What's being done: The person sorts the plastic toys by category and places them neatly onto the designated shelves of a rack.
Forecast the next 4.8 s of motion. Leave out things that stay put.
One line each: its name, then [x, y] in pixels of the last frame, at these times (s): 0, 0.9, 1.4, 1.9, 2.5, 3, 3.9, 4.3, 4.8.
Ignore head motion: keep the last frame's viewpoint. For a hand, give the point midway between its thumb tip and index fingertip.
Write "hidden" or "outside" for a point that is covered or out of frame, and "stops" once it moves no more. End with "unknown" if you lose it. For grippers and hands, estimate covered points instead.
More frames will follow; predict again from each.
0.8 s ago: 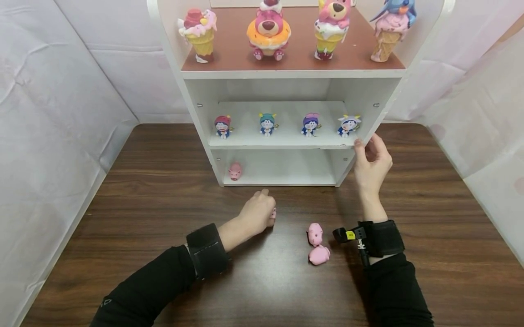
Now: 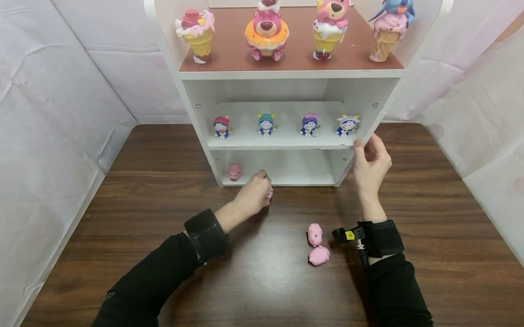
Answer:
small pink pig toy: [269, 193] [267, 175] [266, 175] stops
left hand: [265, 196] [265, 178] [264, 176] [266, 167] [235, 157] [209, 148] [199, 138] stops
right hand: [361, 134] [361, 134] [362, 134] [362, 134] [361, 135] [360, 151] [317, 221] [310, 232] [310, 230]

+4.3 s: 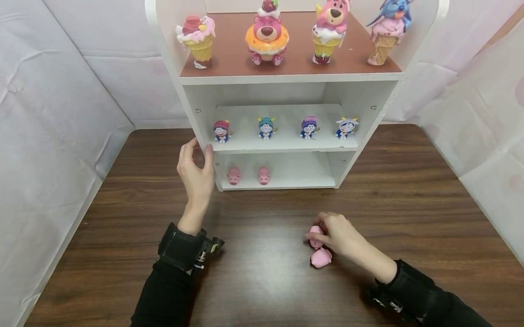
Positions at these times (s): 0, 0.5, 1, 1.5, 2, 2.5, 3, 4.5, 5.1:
small pink pig toy: [316, 236] [315, 234] [317, 227] [321, 224] [320, 224] [324, 224] stops
right hand: [311, 234] [311, 232] [316, 222] [325, 220] [315, 222] [325, 219] [332, 219] [325, 228] [327, 227]

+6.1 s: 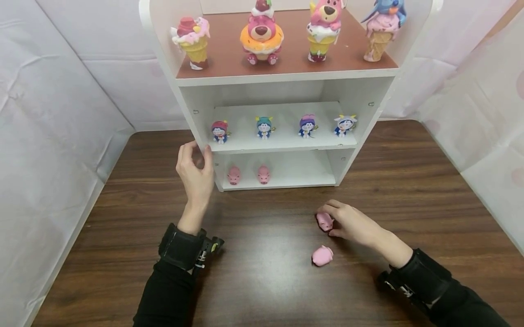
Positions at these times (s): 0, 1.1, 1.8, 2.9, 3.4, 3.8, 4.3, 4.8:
small pink pig toy: [324, 221] [303, 195] [293, 177] [294, 172] stops
right hand: [323, 224] [300, 196] [292, 179] [293, 172] [303, 186] [310, 217] [316, 258] [318, 260]

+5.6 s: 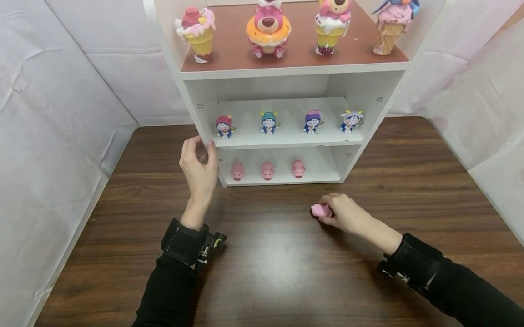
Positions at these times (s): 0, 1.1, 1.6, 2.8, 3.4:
small pink pig toy: [321, 211] [324, 209] [323, 207] [322, 203] [328, 184]
right hand: [320, 215] [319, 214] [319, 209] [320, 206] [327, 184]

